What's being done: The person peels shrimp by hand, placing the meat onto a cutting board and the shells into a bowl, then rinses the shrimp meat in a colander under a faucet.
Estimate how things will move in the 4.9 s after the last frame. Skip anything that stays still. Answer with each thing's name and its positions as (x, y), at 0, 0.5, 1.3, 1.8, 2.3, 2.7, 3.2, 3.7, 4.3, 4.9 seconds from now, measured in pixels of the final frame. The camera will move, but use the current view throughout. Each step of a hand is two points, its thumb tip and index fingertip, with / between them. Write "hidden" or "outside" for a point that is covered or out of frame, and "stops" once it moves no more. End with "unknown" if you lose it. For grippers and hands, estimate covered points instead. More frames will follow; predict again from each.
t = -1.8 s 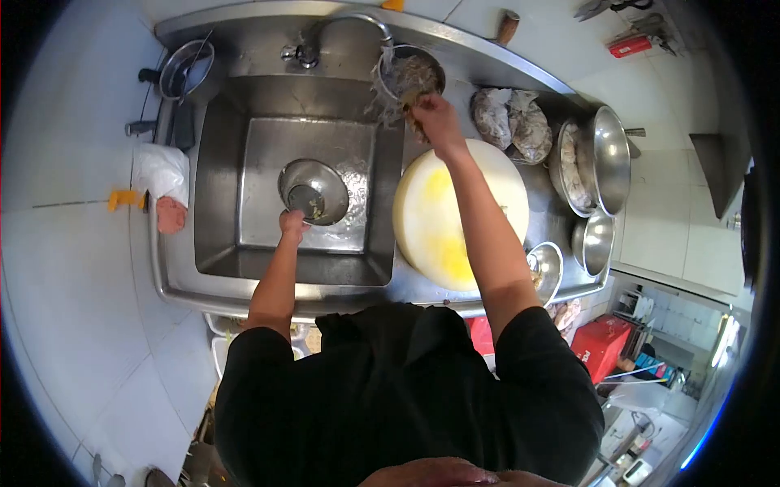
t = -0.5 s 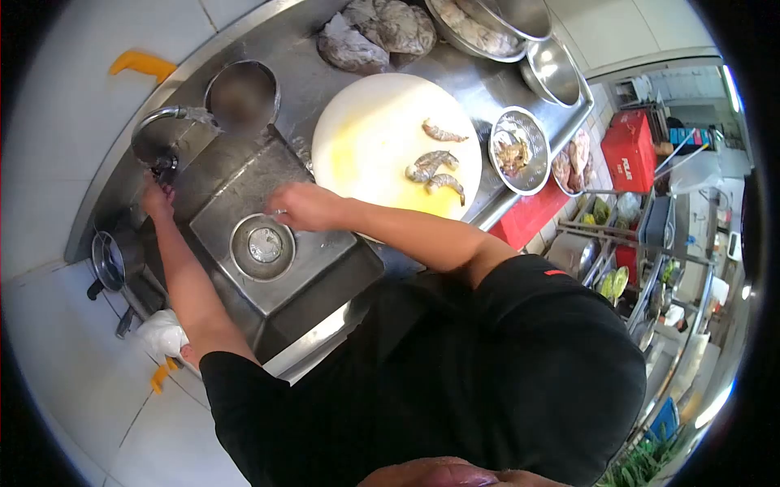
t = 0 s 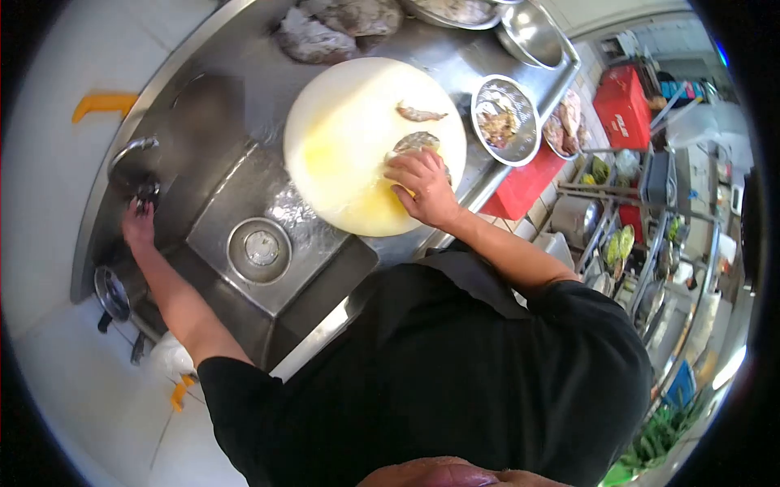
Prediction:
small steel pot of shrimp: (210, 110) (210, 110) (219, 134) (267, 172) (351, 150) (372, 150) stops
bunch of peeled shrimp: (419, 151) (404, 150) (410, 147) (386, 100) (409, 98) stops
raw shrimp: hidden hidden hidden hidden hidden hidden (405, 122) (510, 131) (503, 135) (506, 144)
clump of unpeeled shrimp: hidden (228, 102) (215, 135) (264, 173) (357, 152) (404, 156) stops
left hand: (133, 202)/(135, 196) (158, 188)/(156, 189) (203, 165)/(198, 167) (252, 221)/(247, 228) (335, 190)/(332, 200) (344, 177)/(343, 147) (413, 133)/(402, 117) (512, 138)/(509, 132) (501, 140)/(500, 133) (503, 147)/(504, 136)
right hand: (400, 188)/(391, 175) (405, 172)/(407, 138) (411, 170)/(417, 130) (396, 110)/(392, 80) (490, 151)/(491, 131) (486, 173)/(481, 154) (511, 164)/(507, 148) (520, 139)/(517, 124) (516, 142)/(510, 130) (514, 137)/(508, 136)

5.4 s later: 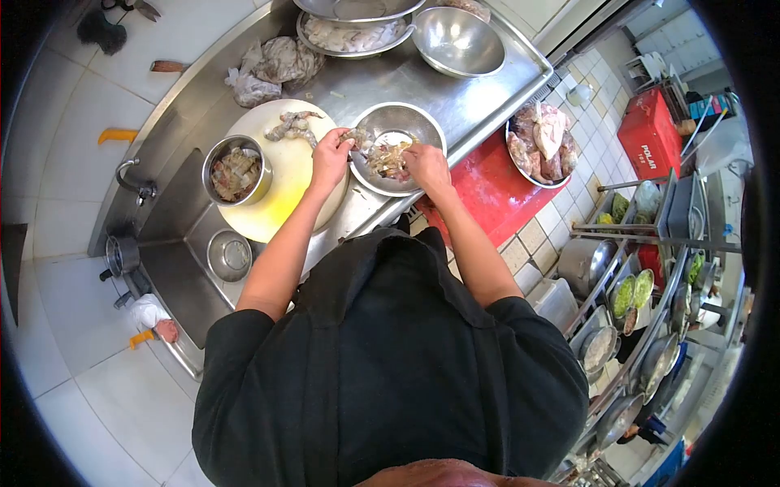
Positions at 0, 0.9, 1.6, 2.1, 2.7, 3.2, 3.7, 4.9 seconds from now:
raw shrimp: (358, 139) (363, 138) (379, 149) (382, 161) (381, 159) (382, 162) (369, 170) (310, 173)
left hand: (351, 141)/(351, 132) (357, 142)/(356, 132) (386, 163)/(384, 148) (379, 171)/(381, 155) (378, 173)/(377, 156) (376, 174)/(376, 158) (364, 180)/(368, 161) (310, 181)/(310, 171)
right hand: (407, 158)/(409, 152) (410, 163)/(406, 159) (383, 155)/(385, 147) (386, 159)/(387, 157) (385, 158)/(387, 156) (390, 157)/(392, 160) (416, 138)/(418, 130) (417, 126)/(412, 122)

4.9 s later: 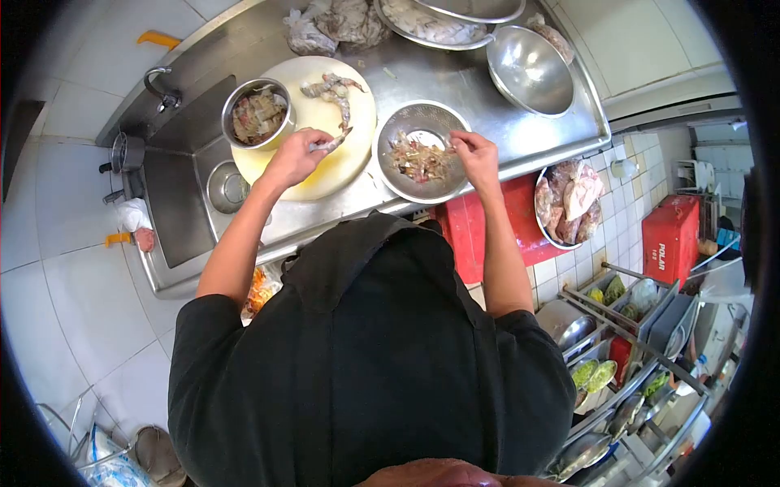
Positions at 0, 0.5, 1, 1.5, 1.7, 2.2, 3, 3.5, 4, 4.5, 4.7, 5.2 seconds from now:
raw shrimp: (331, 142) (312, 118) stops
raw shrimp: hidden hidden (243, 85) (349, 115) (367, 125) (384, 142) (391, 144) (395, 138) (394, 149) (375, 164) stops
left hand: (326, 153)/(331, 143) (254, 125)/(254, 115) (242, 103)/(241, 99) (343, 119)/(344, 115) (356, 127)/(358, 104) (380, 147)/(381, 152) (384, 142)/(384, 137) (391, 154)/(391, 130) (385, 168)/(391, 147) (368, 179)/(377, 163) stops
right hand: (455, 140)/(451, 134) (430, 175)/(435, 168) (391, 168)/(396, 160) (349, 134)/(359, 113) (385, 130)/(375, 128) (391, 149)/(394, 139) (405, 145)/(409, 134) (399, 142)/(401, 139) (397, 152)/(399, 156) (441, 147)/(440, 146) (408, 152)/(413, 156) (397, 146)/(397, 160)

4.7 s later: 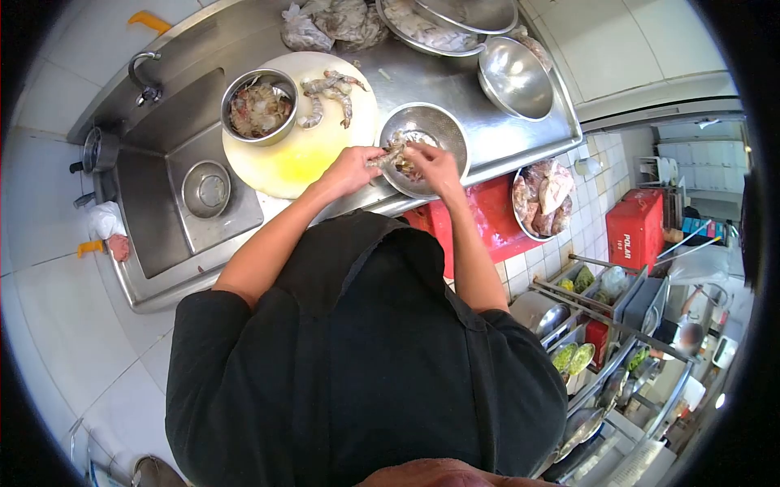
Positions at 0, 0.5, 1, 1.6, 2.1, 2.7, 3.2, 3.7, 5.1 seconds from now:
raw shrimp: (386, 157) (384, 159) (379, 161) (378, 161) (339, 113) stops
raw shrimp: hidden hidden hidden hidden hidden hidden (362, 110) (381, 128) (384, 142)
left hand: (380, 172)/(385, 155) (376, 172)/(381, 157) (369, 172)/(372, 162) (369, 166)/(362, 152) (289, 92)/(280, 84) (272, 124)/(273, 114) (357, 118)/(361, 101) (376, 134)/(382, 122) (379, 143)/(386, 135)
right hand: (415, 149)/(417, 154) (408, 144)/(405, 157) (429, 139)/(424, 153) (390, 146)/(391, 148) (420, 166)/(431, 175) (404, 178)/(408, 171) (381, 116)/(367, 115) (389, 137)/(394, 126) (401, 144)/(403, 139)

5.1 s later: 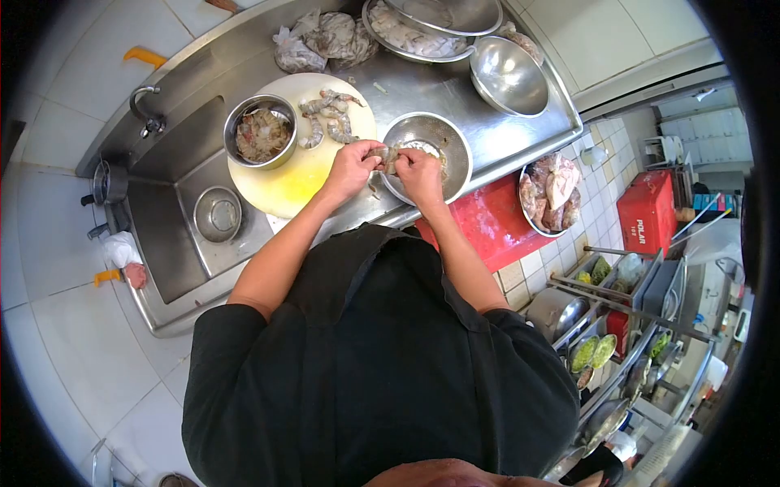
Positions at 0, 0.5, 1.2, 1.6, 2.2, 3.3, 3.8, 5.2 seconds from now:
raw shrimp: (384, 156) (390, 158) (396, 151) (387, 145) (388, 150) (400, 160) (392, 177) (359, 160)
left hand: (379, 157)/(385, 149) (382, 155)/(389, 145) (389, 148)/(392, 142) (377, 141)/(379, 133) (398, 165)/(401, 149) (393, 179)/(394, 163) (395, 186)/(397, 167) (367, 174)/(361, 146)
right hand: (400, 157)/(402, 151) (397, 166)/(396, 167) (411, 152)/(407, 146) (407, 173)/(408, 175) (401, 150)/(403, 141) (403, 161)/(407, 165) (441, 156)/(439, 154) (367, 169)/(369, 156)

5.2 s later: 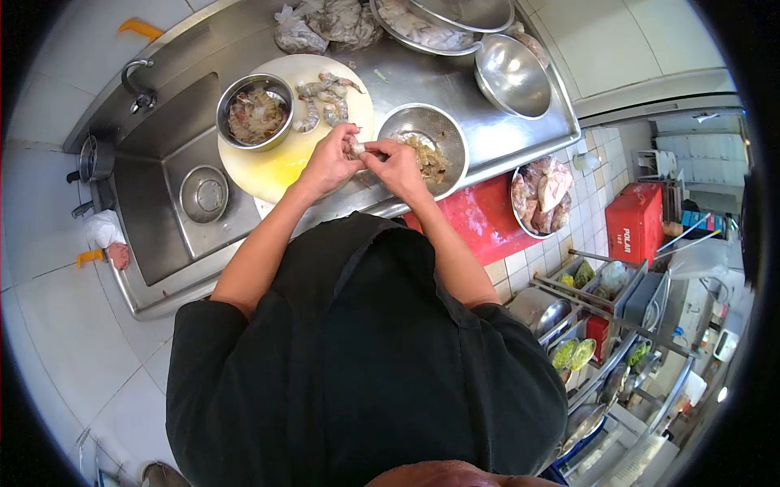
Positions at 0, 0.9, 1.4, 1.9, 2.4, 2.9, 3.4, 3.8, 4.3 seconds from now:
raw shrimp: (356, 149) (323, 109) (323, 109) (323, 109) hidden hidden hidden hidden hidden
clump of unpeeled shrimp: (256, 116) (256, 116) (256, 116) (254, 115) (236, 113) (241, 116) (251, 115) (257, 106) (266, 109)
left hand: (363, 163)/(359, 134) (262, 106)/(264, 93) (268, 122)/(275, 113) (255, 115)/(253, 111) (268, 140)/(270, 135) (282, 139)/(281, 136) (266, 136)/(266, 134) (247, 117)/(232, 110) (271, 99)/(271, 95)
right hand: (364, 158)/(366, 145) (425, 170)/(427, 165) (406, 180)/(408, 174) (391, 161)/(393, 156) (254, 112)/(277, 104) (267, 116)/(283, 110) (271, 109)/(280, 101) (283, 91)/(294, 84) (291, 95)/(294, 88)

